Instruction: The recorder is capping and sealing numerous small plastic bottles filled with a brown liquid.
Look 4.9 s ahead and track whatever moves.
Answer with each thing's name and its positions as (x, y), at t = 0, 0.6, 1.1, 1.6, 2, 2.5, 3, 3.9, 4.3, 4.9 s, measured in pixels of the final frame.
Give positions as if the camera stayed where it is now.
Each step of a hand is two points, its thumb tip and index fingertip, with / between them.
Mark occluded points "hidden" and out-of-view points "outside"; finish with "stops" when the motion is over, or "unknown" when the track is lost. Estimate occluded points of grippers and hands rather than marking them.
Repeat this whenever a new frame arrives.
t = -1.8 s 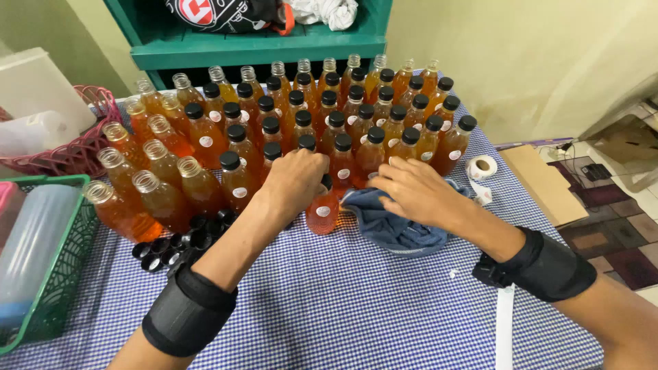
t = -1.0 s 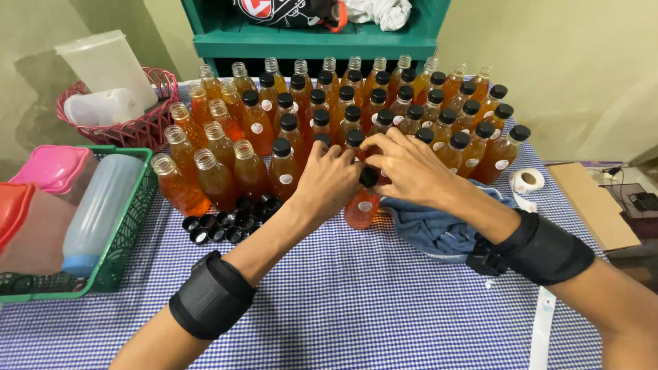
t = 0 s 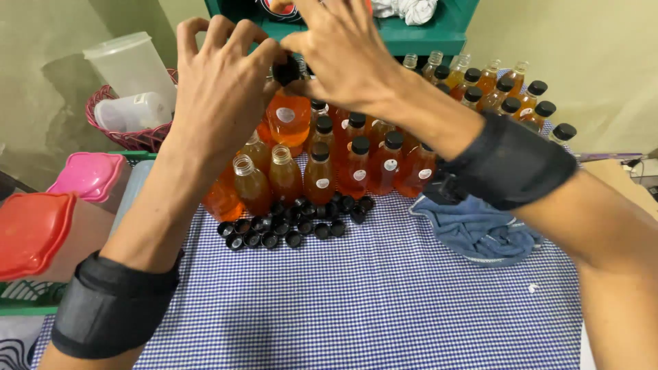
capped, labeled bottle of amber liquid: (289, 113) (284, 133) (289, 141) (290, 150) stops
small bottle of brown liquid: (285, 175) (285, 175) (285, 175) (285, 175) (282, 171) (306, 151) (395, 215) (403, 234) (403, 242) (390, 254)
left hand: (265, 80)/(265, 57) (270, 114)/(280, 95) (279, 147)/(267, 137) (273, 159)/(263, 142) (269, 153)/(265, 127) (293, 135)/(293, 111) (382, 192)/(388, 172) (394, 219)/(396, 200) (359, 239)/(354, 213) (275, 264)/(272, 234)
right hand: (310, 74)/(295, 52) (298, 99)/(288, 91) (292, 133)/(296, 109) (297, 163)/(299, 144) (289, 152)/(284, 136) (324, 135)/(318, 108) (418, 208)/(415, 187) (419, 230)/(417, 206) (409, 241)/(397, 197) (314, 268)/(304, 239)

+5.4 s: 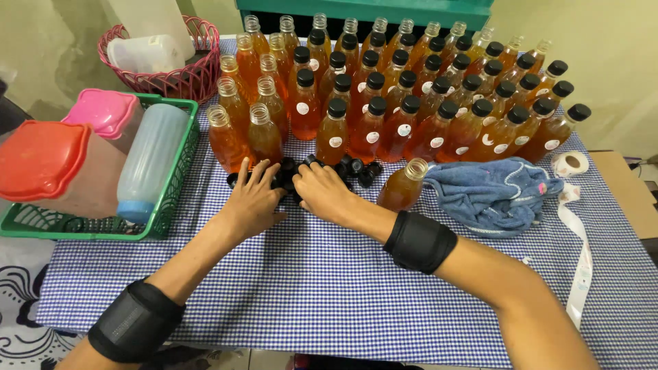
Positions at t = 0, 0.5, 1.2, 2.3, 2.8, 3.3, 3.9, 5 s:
small bottle of brown liquid: (402, 186) (402, 186) (433, 194) (429, 194) (428, 194) (429, 192) stops
black bottle cap: hidden (380, 160) (429, 158) (428, 166) stops
left hand: (284, 219)/(281, 193) (339, 193)/(337, 167) (406, 202)/(395, 184) (401, 200)/(391, 189) (401, 201)/(387, 186) (402, 201)/(390, 190) (401, 203)/(392, 186) (401, 201)/(391, 181)
right hand: (304, 204)/(302, 185) (375, 177)/(380, 147) (431, 173)/(426, 142) (423, 181)/(438, 157) (428, 185)/(422, 150) (420, 181)/(434, 159) (425, 183)/(424, 156) (428, 183)/(422, 156)

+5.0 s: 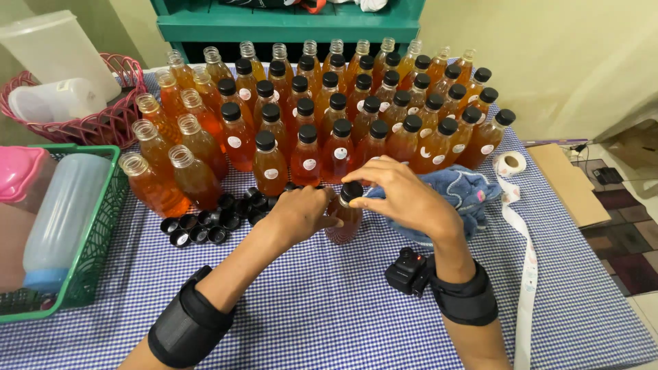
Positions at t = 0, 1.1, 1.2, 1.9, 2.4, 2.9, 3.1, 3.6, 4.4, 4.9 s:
right hand: (353, 206)/(345, 178) (356, 207)/(346, 181) (357, 208)/(344, 183) (347, 206)/(361, 183) (349, 206)/(346, 182) (349, 210)/(358, 184) (347, 211)/(362, 184) (349, 210)/(345, 185) (344, 214)/(358, 186) (348, 210)/(367, 186)

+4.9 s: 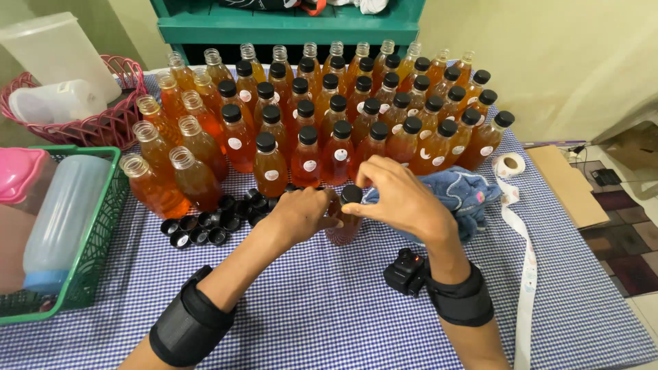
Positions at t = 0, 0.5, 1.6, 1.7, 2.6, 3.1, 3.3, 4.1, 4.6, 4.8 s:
sticker roll with trailing white backing strip: (508, 208) (508, 208) (508, 208) (508, 208) (518, 230) (499, 244) (493, 240) (499, 234) (503, 239) (506, 239)
left hand: (337, 225)/(330, 207) (338, 227)/(327, 212) (500, 289)/(487, 258) (516, 281)/(505, 255) (509, 276)/(503, 254) (535, 244)/(520, 236) (524, 238)/(514, 230) (523, 227)/(519, 223) (530, 230)/(532, 223) (534, 229)/(534, 222)
right hand: (348, 211)/(368, 186) (350, 212)/(352, 185) (572, 249)/(571, 217) (585, 267)/(581, 238) (554, 280)/(547, 268) (543, 233)/(542, 226) (535, 227)/(536, 219) (544, 235)/(551, 222) (551, 234)/(554, 222) (558, 231)/(558, 224)

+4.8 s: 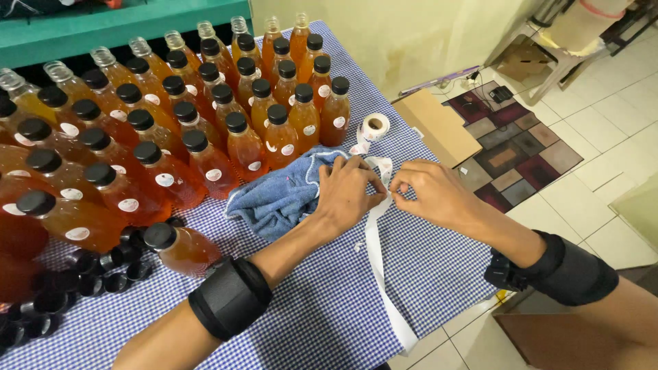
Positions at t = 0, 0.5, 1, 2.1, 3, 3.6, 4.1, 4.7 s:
sticker roll with trailing white backing strip: (383, 203) (394, 201) (380, 176) stops
small round white sticker: (395, 193) (402, 182) (350, 198) (128, 313) (136, 303) (142, 301) (144, 299) (148, 294)
left hand: (380, 200)/(379, 193) (378, 195)/(374, 185) (354, 190)/(345, 188) (166, 298)/(157, 281) (161, 290)/(152, 279) (162, 273)/(144, 250) (168, 273)/(143, 255) (174, 274)/(144, 256)
right hand: (397, 198)/(396, 191) (413, 186)/(415, 179) (372, 195)/(380, 190) (178, 295)/(178, 280) (171, 286)/(174, 272) (182, 280)/(180, 269) (184, 280)/(181, 270) (187, 278)/(190, 267)

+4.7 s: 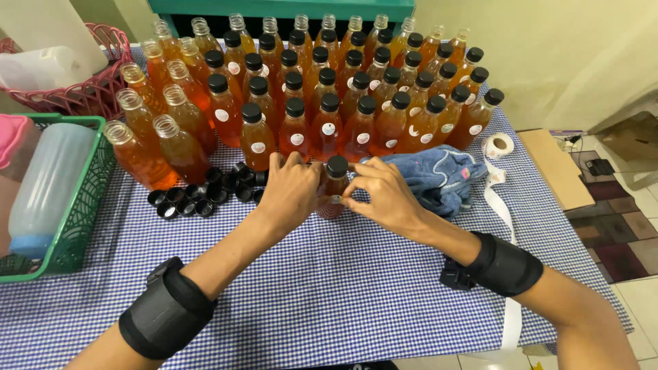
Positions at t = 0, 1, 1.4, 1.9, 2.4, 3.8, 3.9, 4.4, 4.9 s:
blue cloth: (432, 177) (432, 177) (432, 180) (417, 189) stops
left hand: (330, 200)/(313, 177) (329, 199)/(311, 166) (339, 175)/(332, 157) (338, 176)/(329, 164) (342, 174)/(332, 162) (335, 172)/(342, 154) (336, 172)/(342, 155) (333, 172)/(337, 155) (339, 170)/(338, 157)
right hand: (344, 206)/(348, 197) (360, 187)/(359, 166) (360, 186)/(352, 167) (363, 174)/(363, 163) (358, 188)/(358, 178) (358, 179)/(359, 170) (356, 180)/(358, 171) (358, 194)/(354, 186) (357, 187)/(354, 178)

